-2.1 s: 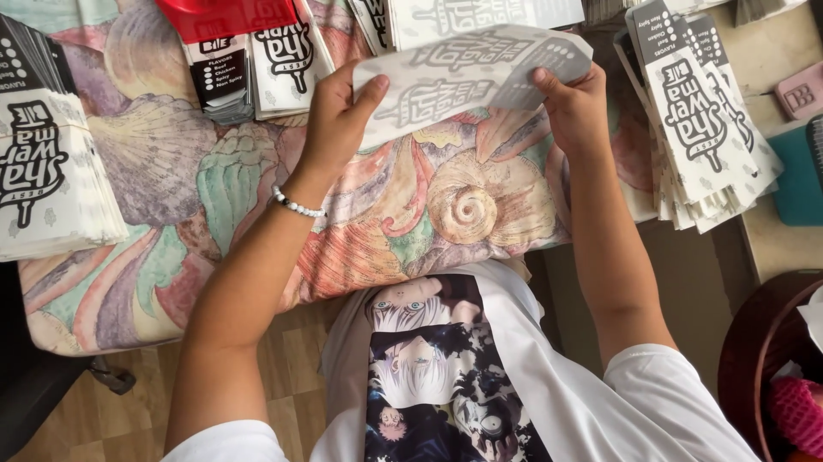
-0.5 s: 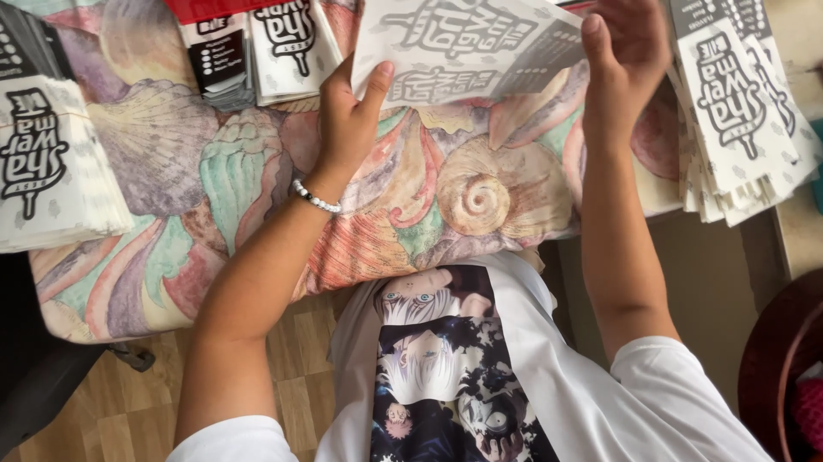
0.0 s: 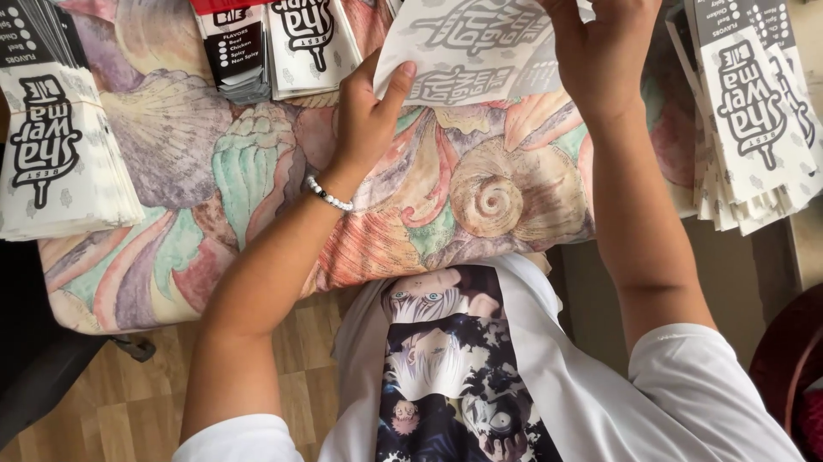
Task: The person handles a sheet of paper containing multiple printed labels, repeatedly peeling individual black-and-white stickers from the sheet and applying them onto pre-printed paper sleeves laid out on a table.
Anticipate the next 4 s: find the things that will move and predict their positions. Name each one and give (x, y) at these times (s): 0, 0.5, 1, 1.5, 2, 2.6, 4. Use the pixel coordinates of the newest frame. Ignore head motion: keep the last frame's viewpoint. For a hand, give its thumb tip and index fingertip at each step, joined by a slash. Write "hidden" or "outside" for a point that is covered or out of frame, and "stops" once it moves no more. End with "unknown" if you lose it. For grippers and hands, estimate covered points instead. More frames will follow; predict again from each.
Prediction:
printed shawarma paper wrapper: (482, 45) (502, 118) (492, 188) (491, 187) (487, 186) (488, 186) (482, 188)
left hand: (409, 67)/(416, 48) (411, 155)/(403, 105) (426, 123)/(433, 111) (423, 115)/(423, 112) (419, 114)/(423, 111) (418, 113)/(418, 113) (433, 118)/(417, 122)

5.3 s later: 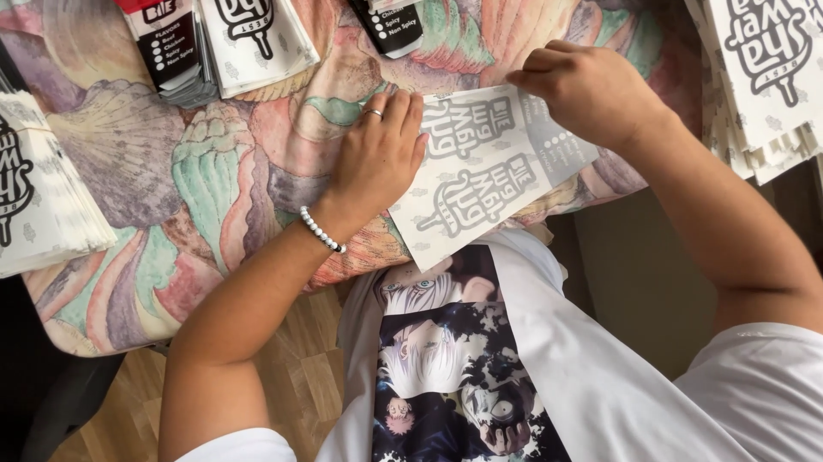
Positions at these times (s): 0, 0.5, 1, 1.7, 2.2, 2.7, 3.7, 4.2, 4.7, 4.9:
printed shawarma paper wrapper: (478, 167) (481, 166) (481, 163) (479, 165) (481, 167) (484, 165) (475, 172) (466, 164) stops
left hand: (431, 136)/(418, 96) (431, 137)/(420, 96) (430, 135)/(419, 96) (425, 133)/(436, 93) (435, 150)/(454, 94) (432, 141)/(452, 89) (413, 127)/(427, 100) (403, 132)/(411, 96) (392, 131)/(407, 95) (382, 132)/(401, 97)
right hand: (555, 79)/(512, 80) (564, 82)/(518, 80) (557, 72)/(528, 73) (557, 90)/(503, 87) (552, 93)/(485, 86) (622, 83)/(610, 90) (450, 113)/(448, 117) (560, 106)/(547, 82) (499, 101)/(494, 97) (556, 92)/(544, 87)

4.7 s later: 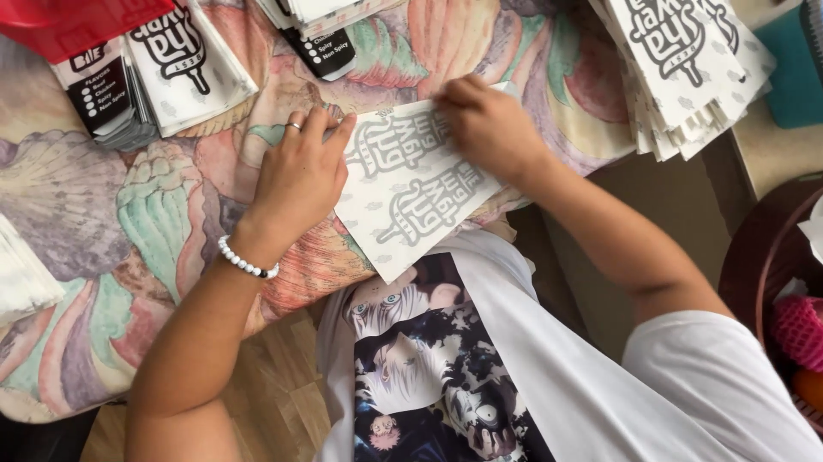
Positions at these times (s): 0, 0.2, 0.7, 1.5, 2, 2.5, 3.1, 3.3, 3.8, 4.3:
printed shawarma paper wrapper: (411, 173) (414, 175) (424, 177) (441, 56) (505, 100) (451, 118) (422, 97) (428, 105) (439, 114) (434, 122)
small whitish creasing tool: hidden hidden (521, 103) hidden hidden hidden hidden (415, 192) hidden hidden
left hand: (340, 154)/(350, 117) (330, 155)/(344, 120) (425, 138)/(401, 96) (381, 107)/(382, 96) (300, 157)/(347, 116) (361, 119)/(349, 104) (331, 100)/(326, 93) (340, 113)/(340, 112) (367, 170)/(371, 168) (365, 175)/(369, 176)
right hand: (439, 114)/(435, 110) (491, 100)/(480, 97) (504, 83)/(485, 69) (477, 94)/(485, 87) (545, 45)/(539, 23) (429, 71)/(426, 57) (421, 162)/(416, 156) (417, 187)/(409, 169) (419, 175)/(417, 171) (403, 164)/(404, 163)

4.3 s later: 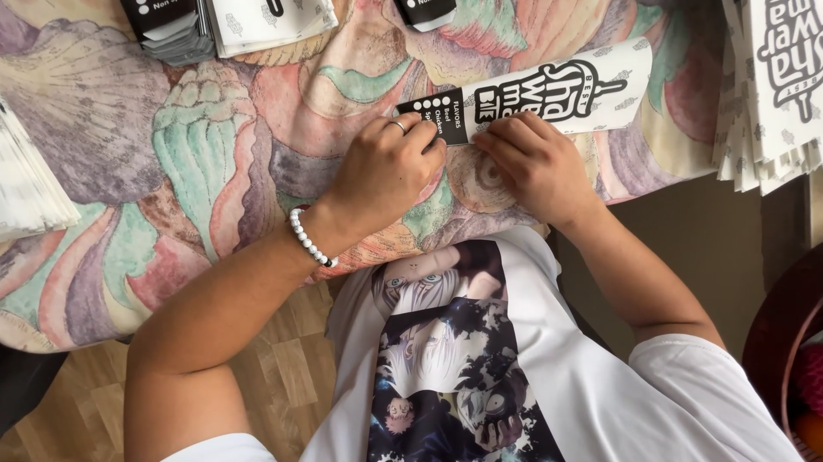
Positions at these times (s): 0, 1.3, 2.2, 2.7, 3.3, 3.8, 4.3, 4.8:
printed shawarma paper wrapper: (527, 103) (527, 97) (535, 98) (531, 100) (545, 91) (497, 104) (520, 100) (524, 97)
left hand: (434, 146)/(436, 148) (420, 147)/(427, 159) (455, 155)/(445, 101) (428, 140)/(438, 143) (427, 150)/(444, 138) (415, 142)/(441, 137) (416, 154)/(475, 138) (428, 151)/(464, 132)
right hand: (482, 143)/(481, 141) (530, 139)/(522, 128) (485, 150)/(481, 137) (573, 139)/(565, 128) (467, 112)/(460, 85) (502, 80)/(491, 76) (626, 63)/(614, 64) (595, 128)/(568, 125)

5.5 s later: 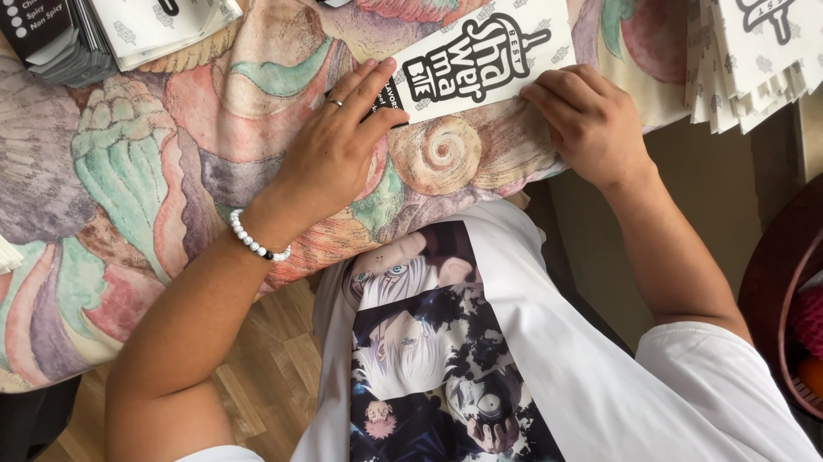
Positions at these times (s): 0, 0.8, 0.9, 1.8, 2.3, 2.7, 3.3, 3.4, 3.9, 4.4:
printed shawarma paper wrapper: (469, 64) (469, 65) (465, 67) (469, 69) (467, 70) (470, 70) (454, 72) (459, 69) (457, 87) (404, 62)
small whitish creasing tool: hidden hidden hidden hidden (586, 93) (584, 92) hidden hidden hidden (684, 86)
left hand: (366, 129)/(403, 116) (374, 135)/(396, 124) (385, 127)/(394, 123) (385, 129)/(405, 129) (373, 170)/(392, 123) (390, 187)/(406, 128) (386, 157)/(393, 131) (394, 121)/(379, 110) (408, 67)/(391, 64) (302, 58)/(266, 76)
right hand: (547, 91)/(528, 88) (536, 84)/(526, 85) (522, 61)/(499, 53) (503, 112)/(488, 102) (570, 93)/(551, 90) (570, 98)/(556, 94) (519, 36)/(482, 13) (557, 29)/outside (432, 74)/(427, 21) (653, 30)/outside

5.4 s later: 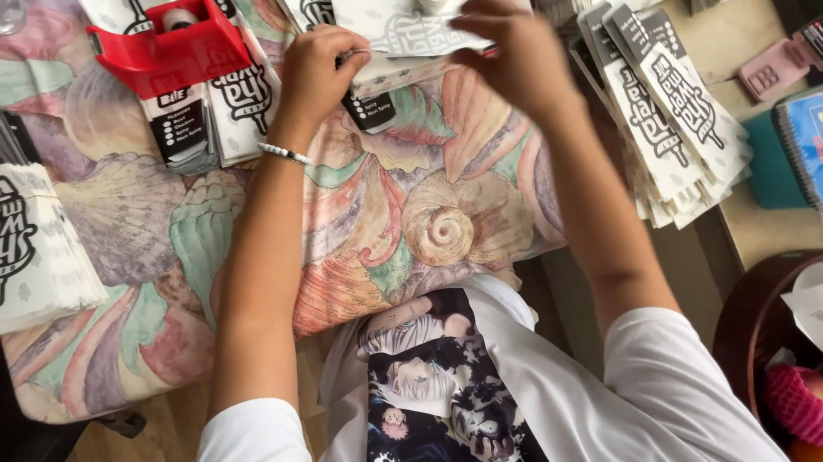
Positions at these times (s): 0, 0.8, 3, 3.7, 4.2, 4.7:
printed shawarma paper wrapper: (411, 36) (384, 46) hidden hidden hidden hidden
printed shawarma paper wrapper: hidden hidden (459, 24) (427, 82) (423, 98) (427, 119)
left hand: (367, 55)/(369, 50) (377, 54)/(360, 31) unknown
right hand: (450, 50)/(447, 20) (390, 58)/(409, 51) (494, 46)/(477, 17) (528, 95)/(540, 92) (494, 122)/(500, 102) (498, 121)/(508, 83)

